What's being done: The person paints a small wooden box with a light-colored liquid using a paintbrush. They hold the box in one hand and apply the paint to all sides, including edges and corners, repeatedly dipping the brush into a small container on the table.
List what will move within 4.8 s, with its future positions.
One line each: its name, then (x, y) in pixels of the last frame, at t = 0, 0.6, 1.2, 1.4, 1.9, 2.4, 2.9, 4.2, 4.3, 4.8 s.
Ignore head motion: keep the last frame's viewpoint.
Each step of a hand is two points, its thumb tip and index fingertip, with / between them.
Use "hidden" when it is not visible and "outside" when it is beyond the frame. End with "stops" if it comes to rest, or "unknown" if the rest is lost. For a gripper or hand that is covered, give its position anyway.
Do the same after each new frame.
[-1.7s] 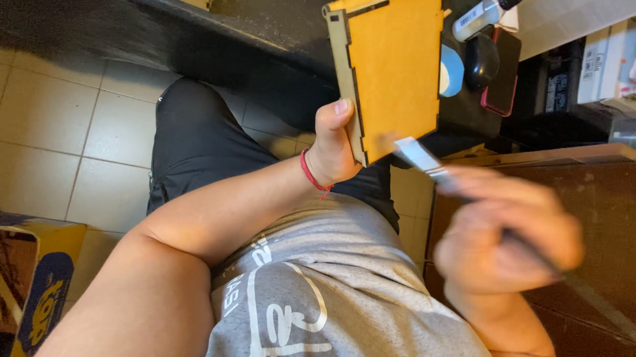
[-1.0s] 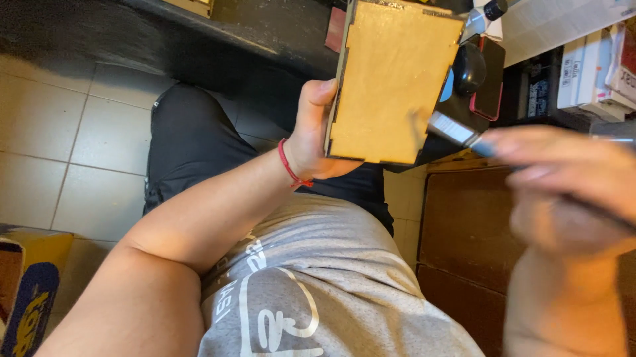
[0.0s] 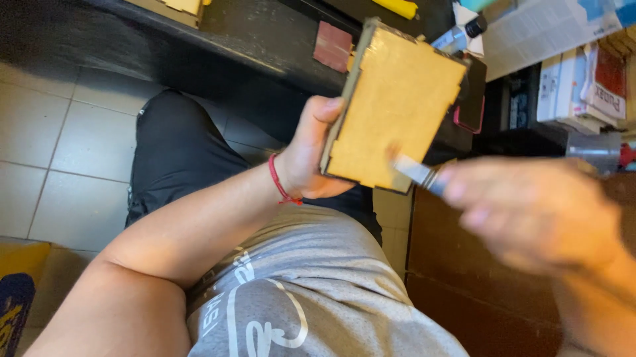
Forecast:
small wooden box: (394, 106) (397, 115) (392, 119) (394, 119) (390, 124) (386, 122) (389, 136) (391, 137) (388, 136) (380, 134)
black-handled paintbrush: (492, 210) (483, 211) (469, 192) (457, 205) (451, 204) (494, 135) (473, 210) (521, 135) (525, 136) (550, 145)
left hand: (342, 102)/(400, 106) (345, 108)/(399, 119) (346, 113)/(396, 129) (349, 113)/(399, 128) (347, 114)/(395, 132) (347, 117)/(395, 130) (348, 128)/(396, 144) (352, 130)/(397, 146) (349, 128)/(396, 143) (334, 123)/(383, 136)
right hand: (489, 221)/(481, 210) (508, 234)/(479, 194) (464, 206)/(454, 186) (443, 198)/(440, 193) (451, 204)/(436, 193) (483, 159)/(486, 154) (465, 211)/(455, 203) (501, 129)/(524, 125) (505, 127)/(529, 124) (541, 139)/(559, 133)

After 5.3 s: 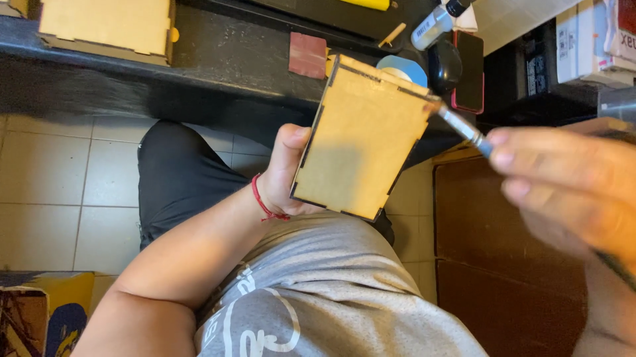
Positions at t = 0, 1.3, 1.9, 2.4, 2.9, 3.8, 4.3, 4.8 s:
small wooden box: (363, 139) (374, 135) (369, 133) (376, 154) (371, 154) (361, 117) (363, 113) (367, 102)
black-handled paintbrush: (532, 188) (513, 164) (570, 144) (543, 153) (496, 148) (501, 194) (495, 119) (452, 166)
left hand: (308, 130)/(364, 136) (319, 140)/(372, 149) (319, 131)/(375, 139) (332, 143)/(382, 161) (328, 142)/(378, 158) (310, 123)/(370, 122) (314, 118)/(372, 117) (320, 109)/(372, 112)
right hand: (518, 228)/(495, 195) (506, 178)/(532, 166) (573, 156)/(572, 135) (513, 168)/(509, 142) (474, 180)/(459, 153) (493, 174)/(468, 147) (477, 148)/(447, 140) (438, 203)/(417, 174)

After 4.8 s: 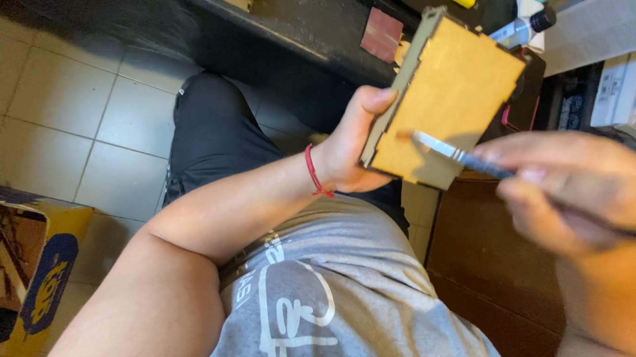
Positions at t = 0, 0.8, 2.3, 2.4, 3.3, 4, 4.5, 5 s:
small wooden box: (442, 99) (433, 87) (460, 97) (459, 98) (465, 108) (384, 104) (364, 96) (393, 80)
black-handled paintbrush: (522, 181) (616, 199) (533, 146) (533, 144) (541, 145) (540, 201) (507, 185) (520, 143)
left hand: (390, 96)/(443, 111) (416, 111)/(439, 77) (460, 151)/(418, 50) (459, 152)/(417, 51) (410, 126)/(413, 75) (353, 127)/(391, 106) (360, 77)/(415, 89) (352, 70)/(405, 57)
right hand: (494, 216)/(481, 182) (570, 189)/(550, 196) (490, 130)/(521, 124) (504, 130)/(523, 127) (505, 138)/(533, 133) (495, 229)/(526, 221) (473, 249)/(484, 246) (488, 178)/(498, 165)

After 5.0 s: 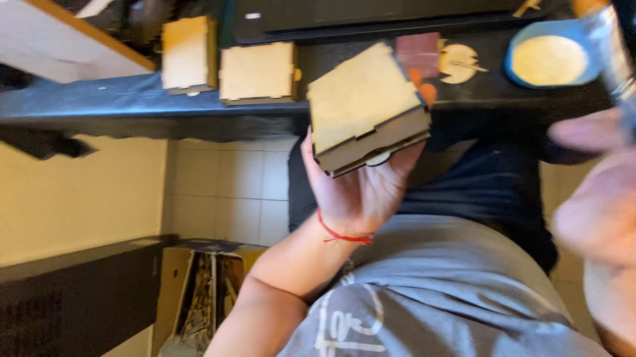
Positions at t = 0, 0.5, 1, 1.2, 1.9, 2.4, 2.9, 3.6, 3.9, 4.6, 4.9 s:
small wooden box: (368, 109) (365, 122) (351, 130) (354, 127) (391, 126) (387, 109) (397, 108) (398, 109) (397, 105) (393, 99) (392, 93)
black-handled paintbrush: (624, 94) outside outside outside outside (557, 228) (627, 205) (566, 233) (606, 192) (613, 212) (624, 184)
left hand: (322, 121)/(375, 83) (344, 148)/(351, 90) (331, 158)/(345, 101) (335, 158)/(350, 102) (350, 154)/(382, 106) (343, 144)/(374, 84) (352, 143)/(387, 82) (354, 144)/(392, 78) (357, 140)/(388, 78) (350, 139)/(385, 69) (348, 134)/(381, 69)
right hand: (579, 159)/(600, 134) outside (610, 41)/(607, 48) (615, 49)/(613, 60) outside (523, 220)/(559, 205) (612, 193)/(612, 183) (575, 225)/(576, 205) (600, 188)/(619, 175) (598, 219)/(629, 191) (621, 193)/outside

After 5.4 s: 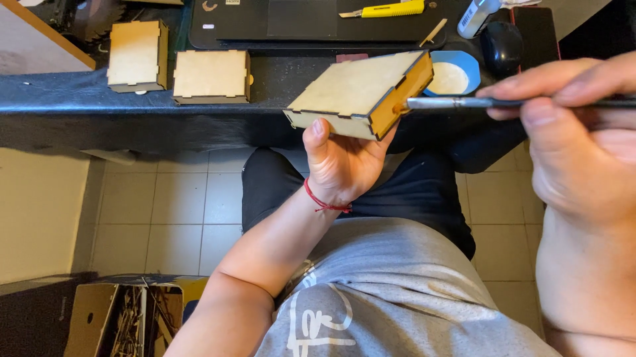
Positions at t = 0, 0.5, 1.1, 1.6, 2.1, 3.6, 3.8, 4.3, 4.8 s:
small wooden box: (360, 94) (350, 93) (347, 93) (368, 109) (362, 114) (330, 123) (328, 124) (323, 125) (328, 127)
black-handled paintbrush: (537, 103) (514, 184) (527, 178) (528, 133) (531, 195) (502, 90) (510, 85) (519, 85) (559, 85)
left hand: (322, 121)/(346, 67) (343, 127)/(341, 80) (333, 123)/(341, 78) (319, 131)/(369, 77) (315, 138)/(358, 85) (297, 151)/(329, 101) (296, 150)/(326, 103) (292, 151)/(321, 105) (294, 147)/(331, 112)
right hand: (542, 106)/(573, 94) (502, 180)/(538, 193) (535, 183)/(568, 190) (544, 130)/(567, 130) (504, 188)/(545, 191) (484, 86)/(487, 85) (491, 80)/(492, 80) (497, 83)/(492, 82) (550, 74)/(561, 76)

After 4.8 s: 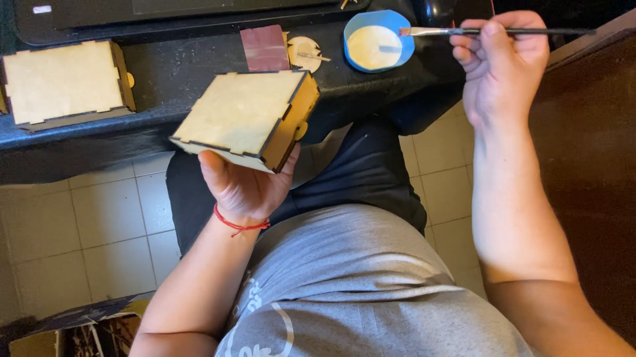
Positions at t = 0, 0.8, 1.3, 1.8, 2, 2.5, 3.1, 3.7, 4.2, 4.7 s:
small wooden box: (246, 119) (276, 114) (269, 112) (274, 114) (270, 115) (276, 115) (267, 119) (271, 114) (268, 118) (267, 119)
black-handled paintbrush: (495, 31) (461, 112) (458, 140) (453, 137) (459, 111) (452, 132) (444, 176) (431, 181) (430, 172) (441, 172)
left hand: (206, 155)/(247, 97) (217, 138)/(276, 82) (216, 139)/(270, 83) (221, 137)/(271, 85) (218, 142)/(270, 84) (224, 140)/(271, 84) (218, 150)/(263, 78) (229, 144)/(262, 84) (224, 147)/(257, 85) (222, 147)/(255, 84)
right hand: (486, 19)/(497, 20) (469, 112)/(495, 94) (447, 134)/(472, 124) (452, 134)/(474, 121) (461, 104)/(478, 101) (459, 119)/(471, 115) (444, 169)/(459, 161) (419, 175)/(443, 160) (425, 164)/(450, 151) (455, 159)/(478, 147)

